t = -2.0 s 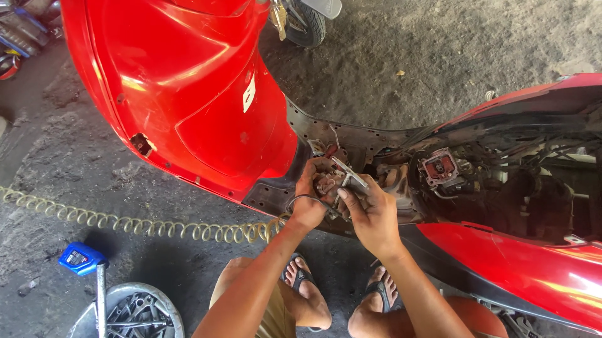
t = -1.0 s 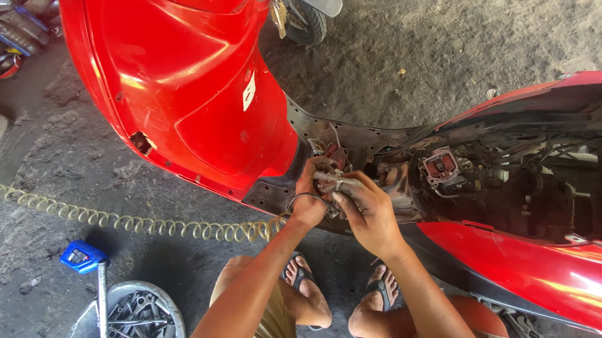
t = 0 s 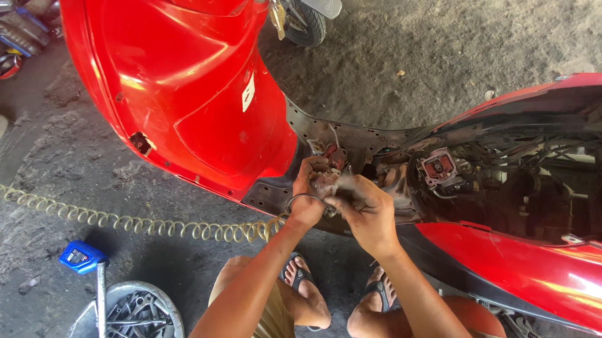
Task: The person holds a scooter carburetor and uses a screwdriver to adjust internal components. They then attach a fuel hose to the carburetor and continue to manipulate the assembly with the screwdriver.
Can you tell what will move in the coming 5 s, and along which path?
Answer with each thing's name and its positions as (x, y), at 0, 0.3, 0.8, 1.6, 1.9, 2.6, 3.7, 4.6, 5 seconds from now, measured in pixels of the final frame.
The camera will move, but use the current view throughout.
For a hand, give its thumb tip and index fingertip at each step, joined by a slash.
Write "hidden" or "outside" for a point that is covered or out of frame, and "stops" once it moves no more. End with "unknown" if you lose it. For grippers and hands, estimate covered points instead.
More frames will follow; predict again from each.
metal carburetor with black hose: (325, 185) (322, 183) (324, 182) (334, 196) (334, 197) (335, 200) (334, 211) (334, 203) (336, 211)
left hand: (330, 182)/(325, 162) (338, 183)/(322, 160) (328, 185)/(323, 159) (351, 197)/(339, 169) (354, 203)/(349, 173) (354, 205)/(342, 164) (337, 188)/(337, 165) (345, 196)/(339, 164) (347, 202)/(342, 165)
right hand: (329, 199)/(333, 188) (328, 198)/(330, 187) (336, 195)/(337, 178) (346, 191)/(349, 181) (348, 192)/(352, 182) (336, 193)/(335, 180) (339, 195)/(339, 183) (345, 191)/(344, 177) (338, 198)/(341, 185)

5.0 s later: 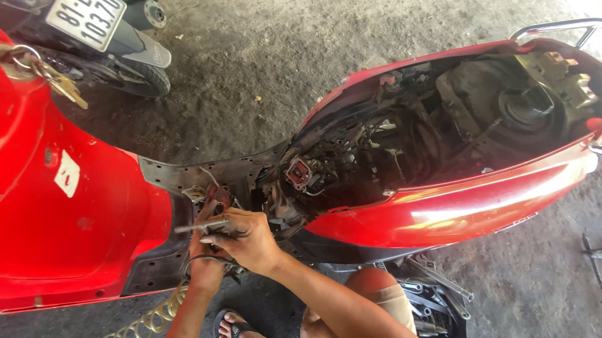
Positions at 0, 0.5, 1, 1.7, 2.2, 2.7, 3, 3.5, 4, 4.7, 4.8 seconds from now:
metal T-handle screwdriver: (201, 227) (215, 221) (205, 225) (209, 230) (201, 226) (208, 229) (201, 223) (204, 221) (206, 217) (208, 223) (211, 225)

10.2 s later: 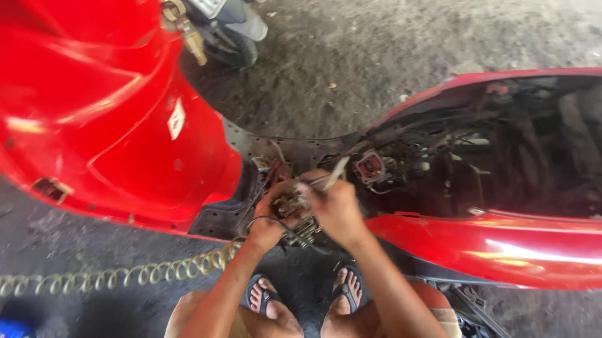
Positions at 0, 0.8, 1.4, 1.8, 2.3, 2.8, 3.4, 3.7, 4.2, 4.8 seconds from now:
metal carburetor with black hose: (293, 214) (283, 233) (266, 210) (265, 207) (265, 205) (268, 211) (262, 230) (253, 225) (265, 239) (258, 234)
metal T-handle screwdriver: (333, 176) (332, 149) (287, 185) (273, 196) (273, 199) (308, 169) (315, 170) (305, 174) (283, 193) (272, 191)
left hand: (303, 215)/(294, 188) (297, 237)/(296, 216) (275, 201)/(267, 182) (275, 200)/(259, 166) (276, 199)/(261, 166) (278, 208)/(262, 164) (271, 235)/(270, 173) (262, 228)/(262, 169) (275, 246)/(287, 189) (267, 242)/(274, 179)
right hand: (300, 187)/(301, 182) (318, 162)/(314, 172) (284, 214)/(291, 210) (282, 210)/(286, 203) (283, 208)/(288, 201) (300, 193)/(300, 196) (303, 192)/(300, 199) (300, 200)/(296, 203) (300, 211)/(292, 213) (294, 201)/(296, 201)

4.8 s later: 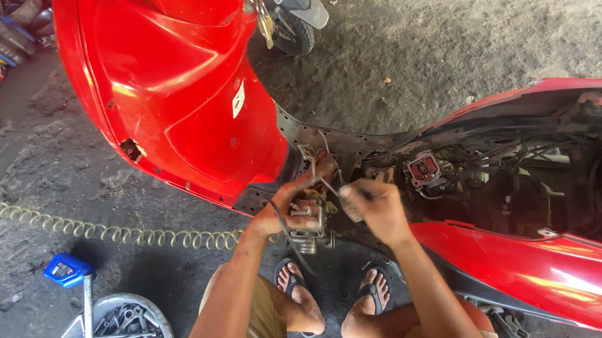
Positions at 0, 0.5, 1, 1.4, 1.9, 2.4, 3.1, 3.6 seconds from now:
metal carburetor with black hose: (308, 220) (312, 226) (312, 208) (308, 190) (310, 189) (309, 195) (282, 172) (282, 173)
metal T-handle screwdriver: (322, 179) (324, 182) (312, 170) (305, 167) (303, 167) (302, 163) (257, 146) (256, 147)
left hand: (317, 228)/(327, 168) (320, 237)/(335, 178) (326, 215)/(318, 155) (324, 190)/(290, 143) (328, 191)/(285, 142) (320, 196)/(292, 143) (282, 160)/(252, 128) (288, 163)/(254, 130)
right hand: (343, 192)/(344, 193) (329, 212)/(326, 203) (366, 178)/(363, 195) (310, 216)/(316, 203) (314, 213)/(321, 203) (378, 180)/(371, 189) (328, 238)/(328, 234) (345, 214)/(342, 214)

